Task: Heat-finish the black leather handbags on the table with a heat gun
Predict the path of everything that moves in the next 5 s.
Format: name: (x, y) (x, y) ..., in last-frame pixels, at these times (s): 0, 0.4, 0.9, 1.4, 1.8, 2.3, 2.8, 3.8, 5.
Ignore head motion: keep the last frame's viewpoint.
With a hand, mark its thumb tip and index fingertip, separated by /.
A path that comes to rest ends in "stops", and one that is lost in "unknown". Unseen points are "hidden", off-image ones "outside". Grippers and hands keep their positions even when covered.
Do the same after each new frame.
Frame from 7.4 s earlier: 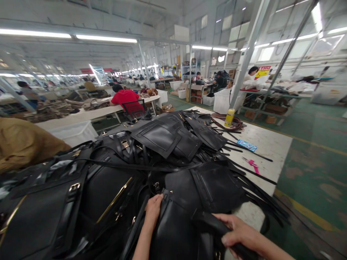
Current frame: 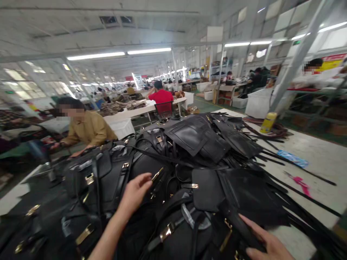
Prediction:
black heat gun: (242, 230) (257, 235) (276, 235) (239, 257) (227, 250) (225, 239) outside outside (242, 233)
black leather handbag: (236, 195) (239, 191) (227, 197) (216, 207) (209, 212) (205, 211) (207, 218) (208, 214) hidden
left hand: (151, 182)/(151, 175) (203, 188)/(192, 174) (192, 192)/(182, 177) unknown
right hand: (250, 250)/(238, 219) (264, 255)/(250, 221) outside/(270, 223) outside/(231, 242) outside/(219, 236) outside/(215, 224) outside/(213, 247) outside/(239, 247) (246, 247)/(229, 214)

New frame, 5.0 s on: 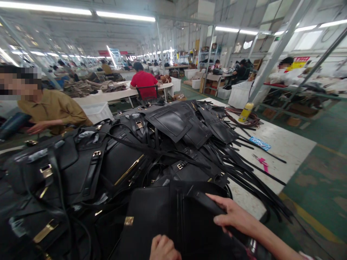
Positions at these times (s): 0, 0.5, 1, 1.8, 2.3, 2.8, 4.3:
black heat gun: (214, 209) (196, 207) (190, 188) (212, 189) (217, 213) (205, 186) (218, 186)
black leather handbag: hidden hidden (174, 225) (172, 213) hidden hidden (172, 208)
right hand: (216, 222)/(204, 195) (200, 220)/(186, 195) (182, 190)/(177, 171) (207, 196)/(201, 173) (221, 224)/(211, 199) (198, 184)/(195, 169) (215, 191)/(213, 175)

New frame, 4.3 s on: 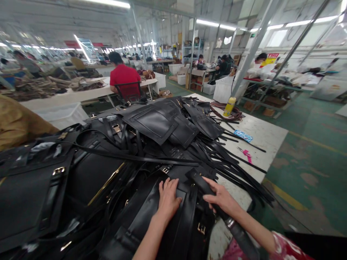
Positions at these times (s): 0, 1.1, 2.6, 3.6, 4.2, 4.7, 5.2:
black heat gun: (207, 190) (211, 220) (209, 221) (211, 196) (182, 208) (168, 194) (169, 196)
black leather handbag: (160, 222) (166, 221) (167, 231) (161, 227) (160, 235) (161, 231) (162, 231)
left hand: (180, 200)/(179, 181) (178, 188)/(183, 187) (174, 193)/(172, 197) (195, 195)/(200, 191) (146, 189)/(150, 193) (143, 191)/(150, 191) (149, 196)/(151, 186)
right hand: (204, 197)/(201, 178) (216, 243)/(206, 208) (215, 244)/(202, 208) (212, 210)/(210, 184) (185, 228)/(176, 198) (162, 199)/(159, 178) (167, 206)/(162, 184)

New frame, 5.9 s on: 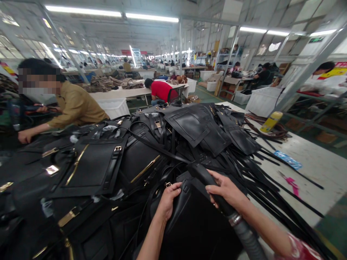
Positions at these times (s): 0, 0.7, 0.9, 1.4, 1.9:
black heat gun: (213, 188) (207, 204) (194, 243) (196, 246) hidden
black leather handbag: (195, 225) (189, 253) outside outside (169, 179)
left hand: (182, 191)/(185, 184) (168, 244)/(166, 222) outside outside (181, 222)/(184, 220)
right hand: (206, 188)/(203, 170) (208, 220)/(203, 189) outside/(188, 225) outside/(188, 222) unknown

